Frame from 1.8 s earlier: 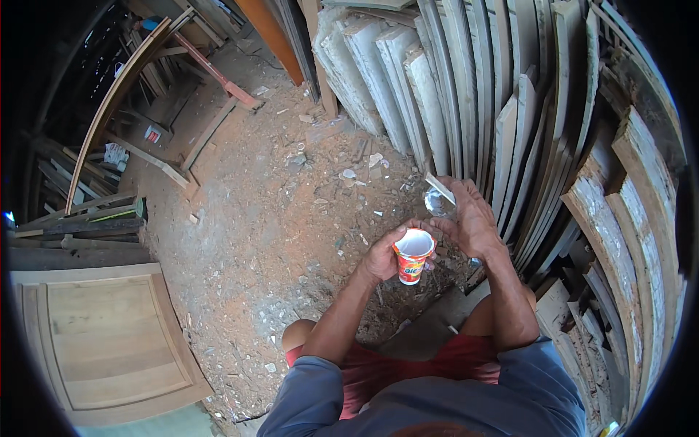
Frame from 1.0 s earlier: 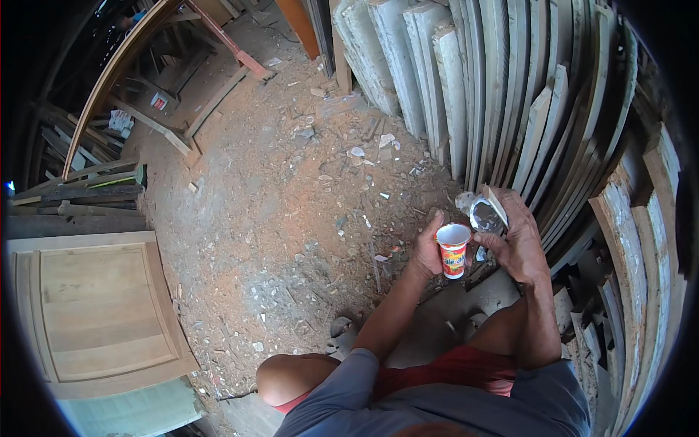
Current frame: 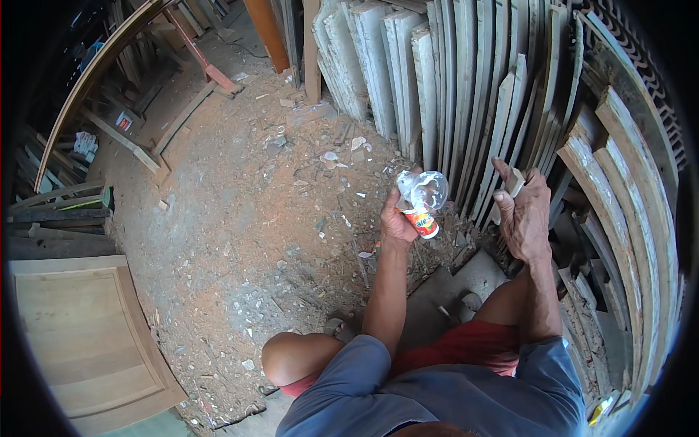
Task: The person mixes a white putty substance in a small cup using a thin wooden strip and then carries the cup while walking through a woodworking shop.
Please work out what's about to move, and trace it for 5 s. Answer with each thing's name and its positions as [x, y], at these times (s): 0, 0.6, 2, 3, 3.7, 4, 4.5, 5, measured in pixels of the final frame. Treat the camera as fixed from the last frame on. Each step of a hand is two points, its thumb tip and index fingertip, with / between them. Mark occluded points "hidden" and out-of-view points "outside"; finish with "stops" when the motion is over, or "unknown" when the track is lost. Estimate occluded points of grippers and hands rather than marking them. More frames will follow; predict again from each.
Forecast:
red printed plastic cup: [423, 222] [389, 211] [410, 220] [416, 223] [422, 218] [430, 216] [415, 210] [458, 221]
clear plastic putty container: [423, 191] [368, 183] [419, 195] [412, 195] [440, 196] [453, 201] [471, 205] [440, 264]
thin wooden strip with putty tip: [510, 189] [470, 194] [458, 197] [453, 206] [472, 154] [463, 162] [473, 167] [471, 164]
left hand: [390, 188]/[417, 172] [346, 190]/[373, 163] [399, 196]/[407, 168] [376, 184]/[400, 169] [422, 190]/[424, 167] [442, 205]/[439, 171] [414, 232]/[388, 153] [456, 258]/[431, 161]
right hand: [496, 189]/[502, 163] [502, 242]/[475, 190] [489, 218]/[479, 195] [486, 218]/[474, 206] [464, 221]/[485, 178] [466, 224]/[480, 179] [482, 222]/[494, 187] [469, 216]/[476, 201]

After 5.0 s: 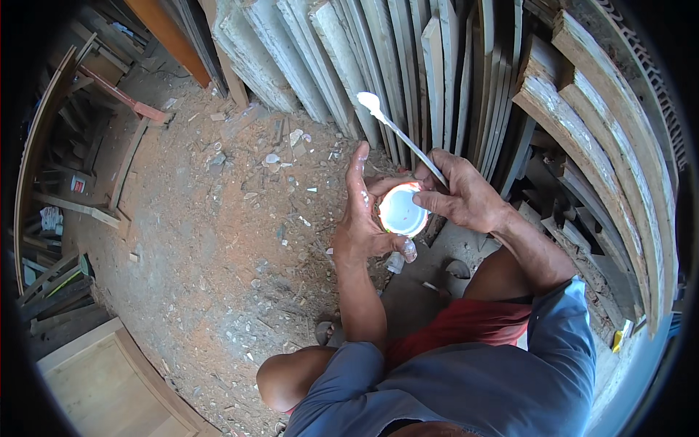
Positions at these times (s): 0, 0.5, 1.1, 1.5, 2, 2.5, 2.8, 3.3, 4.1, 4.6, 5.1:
red printed plastic cup: [402, 211] [391, 193] [406, 193] [394, 193] [417, 191] [397, 189] [389, 186] [363, 179] [326, 297] [364, 200] [343, 182]
thin wooden strip with putty tip: [404, 138] [425, 113] [384, 233] [399, 191] [379, 208] [405, 180] [431, 151] [411, 182] [439, 115] [398, 140] [368, 179]
left hand: [407, 258]/[357, 148] [405, 201]/[385, 158] [421, 213]/[399, 164] [408, 202]/[390, 161] [418, 200]/[415, 161] [410, 194]/[390, 160] [408, 192]/[380, 158] [374, 186]/[351, 154] [316, 329]/[236, 268] [389, 228]/[370, 173] [368, 192]/[348, 157]
right hand: [417, 199]/[421, 179] [440, 167]/[443, 151] [430, 237]/[409, 198] [431, 233]/[407, 188] [410, 252]/[404, 222] [435, 238]/[402, 192] [454, 209]/[416, 189] [465, 193]/[439, 174] [478, 145]/[466, 118] [435, 166]/[424, 131] [399, 156]/[403, 133]

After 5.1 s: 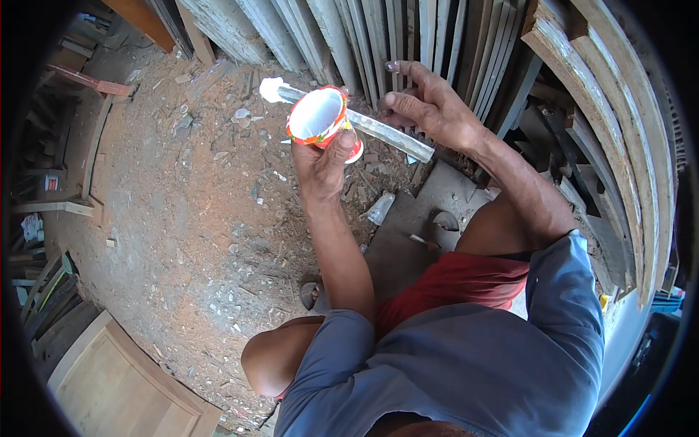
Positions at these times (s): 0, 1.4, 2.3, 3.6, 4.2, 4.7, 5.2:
red printed plastic cup: [324, 122] [298, 135] [343, 126] [363, 159] [373, 152] [322, 150] [353, 150]
thin wooden strip with putty tip: [354, 118] [296, 132] [315, 107] [323, 128] [328, 130] [310, 125] [344, 125]
short wooden stick: [419, 239] hidden [401, 106] [372, 107] [389, 132] [465, 71] hidden
left hand: [355, 132]/[330, 95] [326, 141]/[305, 119] [363, 142]/[329, 101] [398, 162]/[355, 115] [393, 150]/[357, 115] [357, 152]/[310, 118] [379, 166]/[357, 119]
right hand: [389, 94]/[392, 72] [422, 249]/[420, 237] [453, 109]/[450, 87] [419, 167]/[401, 135] [417, 169]/[426, 154] [486, 87]/[488, 73] [451, 115]/[441, 86]

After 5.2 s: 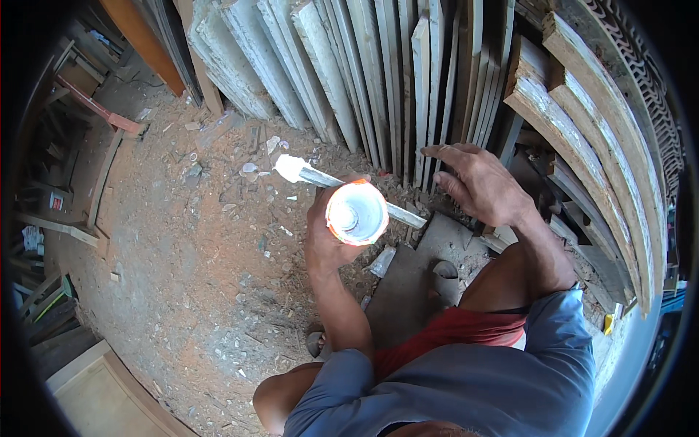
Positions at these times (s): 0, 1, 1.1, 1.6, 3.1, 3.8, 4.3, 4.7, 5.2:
red printed plastic cup: [356, 213] [344, 194] [343, 196] [328, 193] [300, 217] [339, 211] [348, 215] [321, 215] [313, 213]
clear plastic putty container: [382, 261] [382, 261] [382, 261] [382, 261] [385, 209] [382, 204] [381, 201] [356, 203] [348, 199]
thin wooden strip with putty tip: [347, 190] [380, 196] [380, 199] [396, 182] [361, 173] [361, 161] [357, 156] [371, 135] [369, 190]
left hand: [379, 226]/[358, 185] [356, 201]/[329, 175] [352, 200]/[329, 176] [344, 201]/[315, 176] [310, 239]/[295, 192] [331, 230]/[342, 181] [338, 236]/[346, 194] [311, 235]/[312, 193] [299, 226]/[304, 189]
right hand: [442, 176]/[433, 149] [435, 199]/[411, 182] [435, 203]/[414, 186] [457, 188]/[440, 175] [395, 198]/[400, 191] [401, 192]/[402, 182] [390, 191]/[394, 182] [412, 167]/[402, 150] [429, 214]/[400, 185]

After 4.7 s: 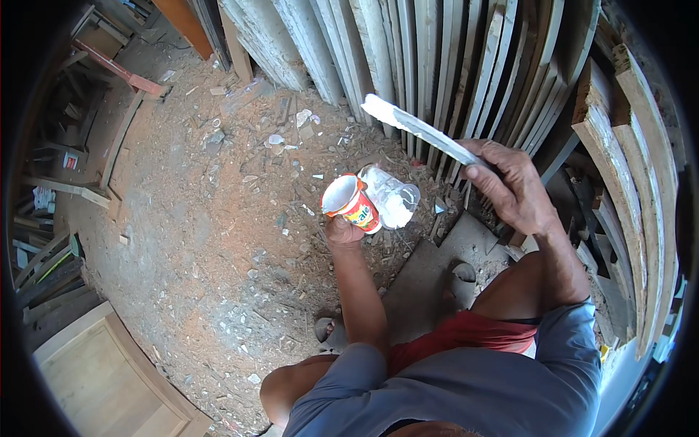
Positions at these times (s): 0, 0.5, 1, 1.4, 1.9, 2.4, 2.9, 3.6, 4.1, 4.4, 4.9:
red printed plastic cup: [352, 203] [343, 201] [353, 197] [360, 198] [341, 194] [330, 195] [332, 201] [329, 197] [381, 189] [394, 186] [377, 180]
clear plastic putty container: [390, 196] [382, 190] [393, 193] [401, 193] [379, 182] [369, 185] [371, 191] [369, 187] [359, 168] [367, 167] [351, 163]
thin wooden strip with putty tip: [426, 131] [412, 188] [420, 191] [425, 194] [421, 209] [414, 220] [421, 201] [426, 217] [464, 162] [442, 192] [469, 182]
left hand: [338, 224]/[344, 178] [327, 214]/[336, 173] [330, 202]/[350, 167] [339, 204]/[360, 169] [316, 193]/[333, 169] [300, 200]/[320, 169] [302, 205]/[321, 173] [301, 206]/[317, 172] [400, 213]/[374, 170] [406, 208]/[384, 169] [384, 195]/[367, 166]
right hand: [466, 175]/[456, 153] [470, 224]/[445, 189] [474, 225]/[452, 194] [475, 218]/[454, 192] [484, 234]/[457, 205] [465, 239]/[437, 227] [475, 229]/[457, 202] [483, 227]/[455, 218] [518, 192]/[505, 175] [500, 203]/[484, 189] [525, 201]/[510, 184]

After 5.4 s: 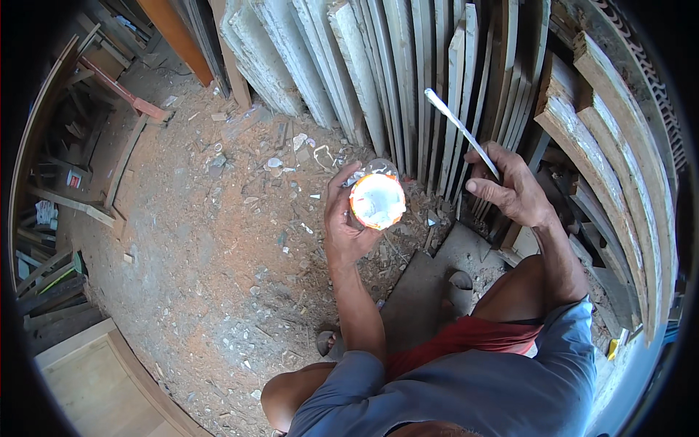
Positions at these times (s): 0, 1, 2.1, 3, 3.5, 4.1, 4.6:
red printed plastic cup: [377, 202] [375, 216] [319, 182] [166, 375] hidden hidden hidden
clear plastic putty container: [374, 170] [416, 166] [403, 198] [458, 196] [393, 184] [337, 316] [70, 338]
thin wooden strip with putty tip: [463, 131] [438, 123] [384, 172] [415, 154] [316, 169] [239, 295] [36, 260]
left hand: [391, 215]/[371, 181] [389, 235]/[348, 163] [339, 190]/[301, 175] [225, 414]/[131, 350] unknown
right hand: [469, 188]/[470, 167] [439, 175]/[439, 169] [422, 190]/[414, 169] [477, 178]/[469, 152] [382, 150]/[359, 133] [342, 277]/[296, 230] [60, 325]/[58, 281]

